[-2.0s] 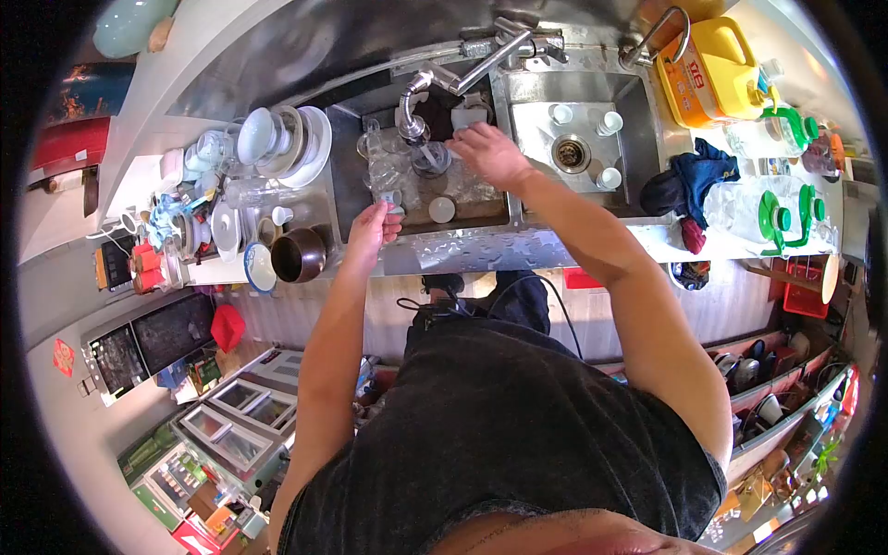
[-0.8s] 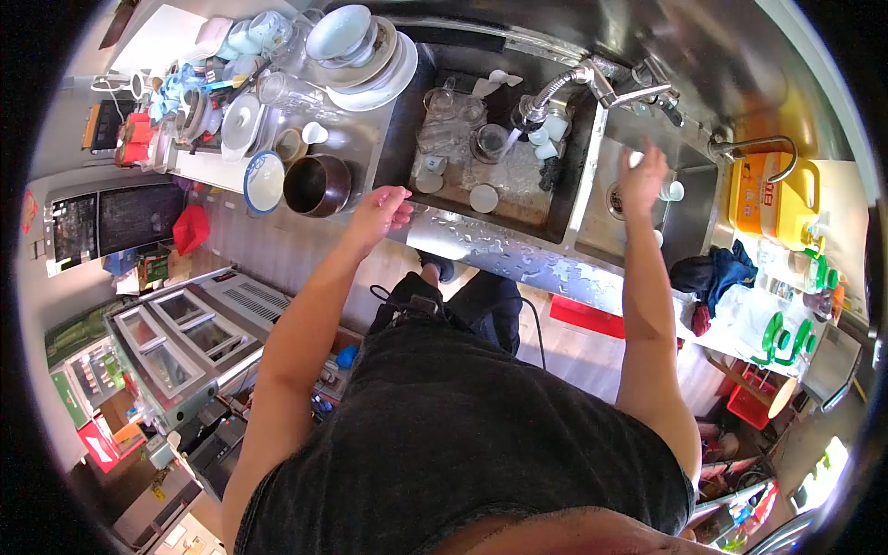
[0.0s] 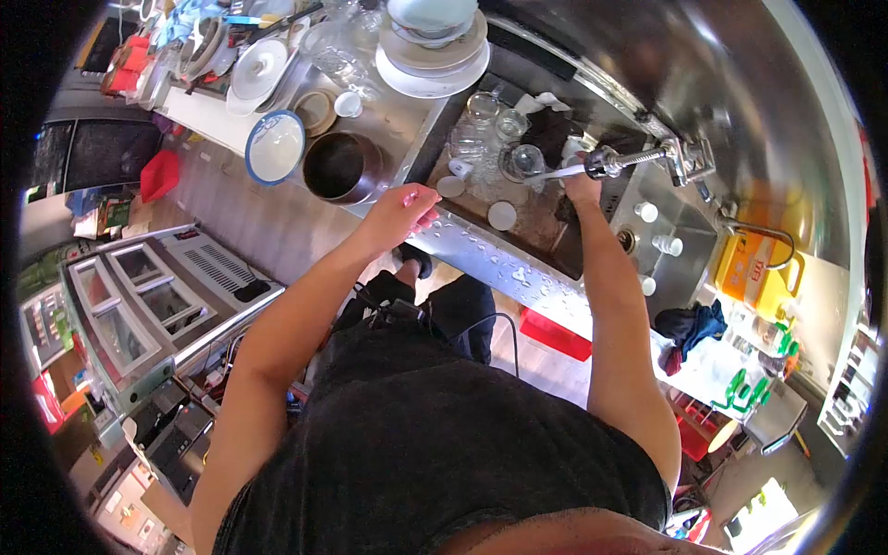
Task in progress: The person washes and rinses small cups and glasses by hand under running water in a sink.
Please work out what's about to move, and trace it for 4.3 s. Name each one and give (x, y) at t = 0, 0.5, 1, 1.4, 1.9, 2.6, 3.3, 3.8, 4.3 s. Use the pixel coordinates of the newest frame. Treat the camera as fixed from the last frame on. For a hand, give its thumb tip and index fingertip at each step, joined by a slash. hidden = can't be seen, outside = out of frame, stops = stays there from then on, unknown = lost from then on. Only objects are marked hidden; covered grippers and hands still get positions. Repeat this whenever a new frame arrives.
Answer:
small white cup: (572, 161) (558, 173) (565, 177) (576, 176) (566, 183) (578, 174) (578, 169) (578, 170) (567, 183)
left hand: (433, 195)/(438, 202) (515, 169)/(516, 181) (566, 180)/(559, 185) (573, 185)/(571, 193) (561, 180)/(559, 177) (576, 188)/(576, 196) (576, 176)/(568, 182) (580, 178)/(572, 191) (559, 174)/(551, 181)
right hand: (564, 168)/(573, 161) (565, 175)/(566, 172) (579, 177)/(566, 179) (582, 168)/(579, 172) (575, 165)/(569, 182) (583, 167)/(582, 178) (579, 164)/(573, 175) (587, 161)/(578, 169) (564, 174)/(563, 184)

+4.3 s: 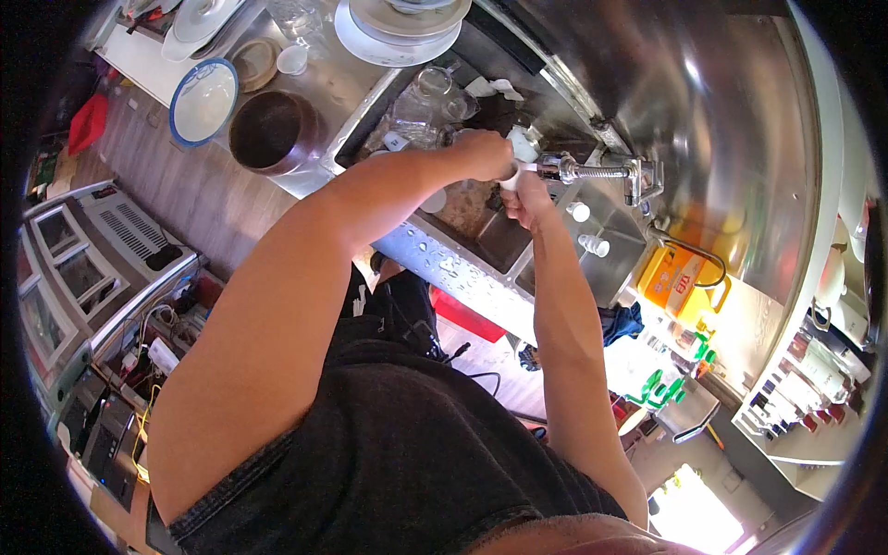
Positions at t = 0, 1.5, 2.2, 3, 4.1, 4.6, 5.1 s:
small white cup: (512, 178) (513, 167) (521, 164) (558, 207) (600, 236) (581, 212) (583, 209)
left hand: (505, 167)/(494, 172) (502, 176)/(514, 147) (425, 158)/(429, 136) (451, 170)/(448, 147) (432, 197)/(427, 178) (388, 218)/(379, 195) (397, 194)/(390, 177)
right hand: (510, 168)/(508, 179) (521, 172)/(513, 169) (537, 167)/(521, 156) (576, 217)/(562, 198) (594, 234)/(608, 233) (577, 210)/(597, 203) (574, 208)/(598, 201)

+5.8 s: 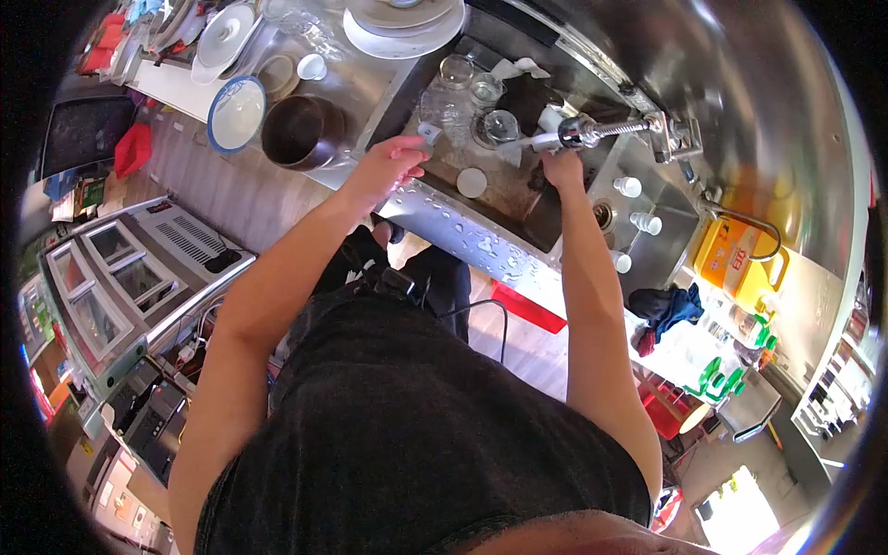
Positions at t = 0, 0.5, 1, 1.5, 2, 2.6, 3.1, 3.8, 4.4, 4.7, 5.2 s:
small white cup: (547, 143) (531, 155) (546, 151) (524, 153) (524, 152) (538, 143) (551, 135) (544, 136) (534, 152) (545, 141) (549, 140)
left hand: (420, 153)/(425, 141) (429, 149)/(434, 138) (532, 138)/(534, 143) (517, 146)/(512, 145) (513, 149)/(515, 147) (529, 147)/(533, 142) (535, 140)/(529, 146) (541, 137)/(531, 143) (534, 144)/(517, 147) (545, 149)/(538, 162) (547, 143)/(534, 154)
right hand: (547, 151)/(559, 147) (524, 146)/(545, 137) (526, 152)/(548, 134) (538, 140)/(519, 160) (532, 144)/(520, 160) (544, 130)/(527, 142) (551, 124)/(535, 135) (555, 128)/(540, 121) (548, 154)/(545, 158) (557, 140)/(555, 136) (551, 135)/(543, 141)

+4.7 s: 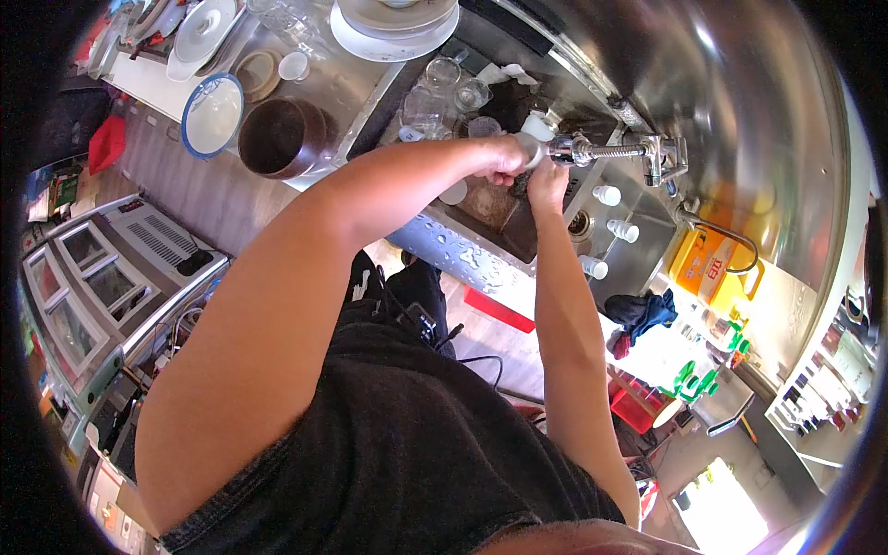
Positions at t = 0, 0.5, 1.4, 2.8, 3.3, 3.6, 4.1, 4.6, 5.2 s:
small white cup: (531, 153) (536, 152) (530, 155) (522, 155) (527, 151) (522, 147) (523, 160) (550, 192) (630, 204)
left hand: (533, 162)/(525, 175) (535, 156)/(520, 166) (530, 159)/(512, 164) (501, 156)/(494, 143) (475, 155)/(466, 148) (462, 155)/(458, 152) (464, 158)/(459, 155) (496, 172)/(489, 171) (479, 176)/(472, 173)
right hand: (545, 153)/(542, 148) (539, 148)/(531, 153) (539, 141)/(530, 152) (533, 143)/(522, 146) (519, 151)/(531, 151) (543, 135)/(521, 133) (536, 148)/(527, 143) (544, 201)/(554, 175) (617, 203)/(636, 196)

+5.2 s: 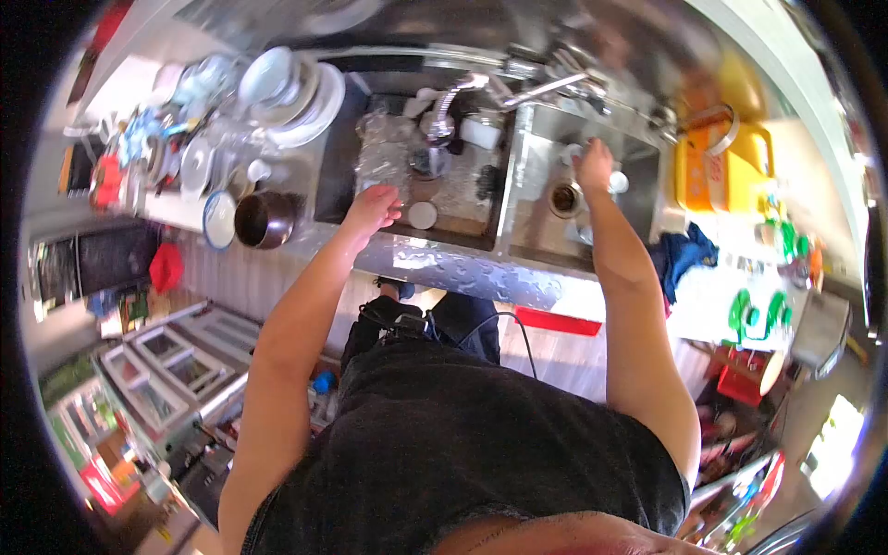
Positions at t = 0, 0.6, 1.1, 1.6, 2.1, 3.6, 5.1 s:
small white cup: (587, 150) (596, 166) (617, 182) stops
small white cup with blue mark: hidden (368, 187) (378, 172) (443, 153) (449, 159) (434, 160) (442, 151)
left hand: (394, 190)/(396, 192) (363, 185)/(363, 182) (381, 178)/(379, 180) (439, 151)/(439, 167) (450, 167)/(450, 177) (426, 154)/(424, 150) (442, 157)/(442, 167)
right hand: (576, 157)/(590, 140) (565, 160)/(592, 141) (482, 227)/(502, 203) (457, 148)/(450, 153) (460, 149)/(459, 150) (434, 159)/(435, 165) (451, 138)/(449, 143)

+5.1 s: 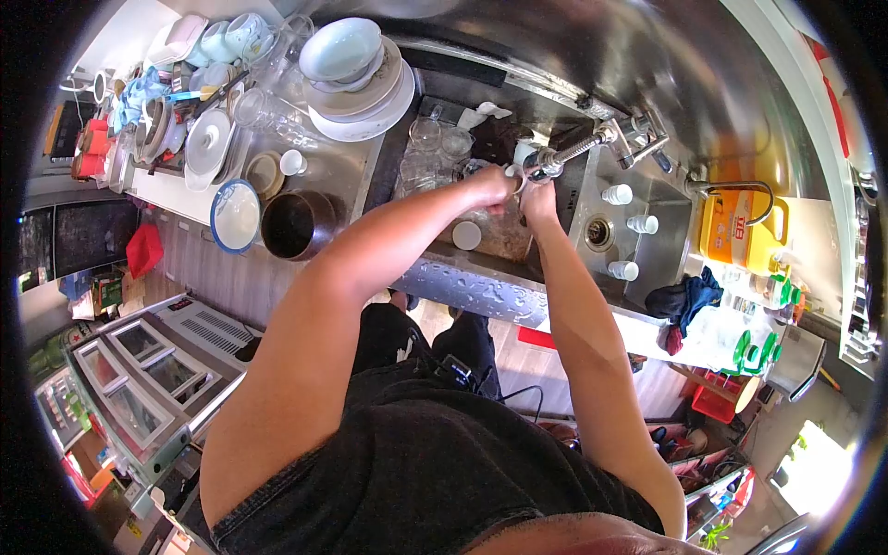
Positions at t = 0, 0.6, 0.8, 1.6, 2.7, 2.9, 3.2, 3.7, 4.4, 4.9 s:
small white cup with blue mark: (515, 178) (506, 177) (506, 183) (513, 179) (524, 179) (525, 176) (514, 176) (581, 190) (611, 226) (589, 200)
left hand: (517, 186)/(514, 196) (489, 171)/(482, 177) (460, 164)/(461, 181) (447, 180)/(449, 188) (465, 194)/(466, 201) (461, 190)/(461, 199) (457, 189)/(457, 197) (482, 189)/(478, 197) (461, 211)/(454, 217) (423, 211)/(421, 217)
right hand: (527, 166)/(521, 171) (518, 176)/(514, 169) (501, 185)/(508, 184) (532, 162)/(511, 164) (532, 173)/(517, 178) (532, 173)/(519, 184) (527, 168)/(512, 171) (584, 212)/(580, 195) (601, 233)/(621, 222) (580, 205)/(596, 191)

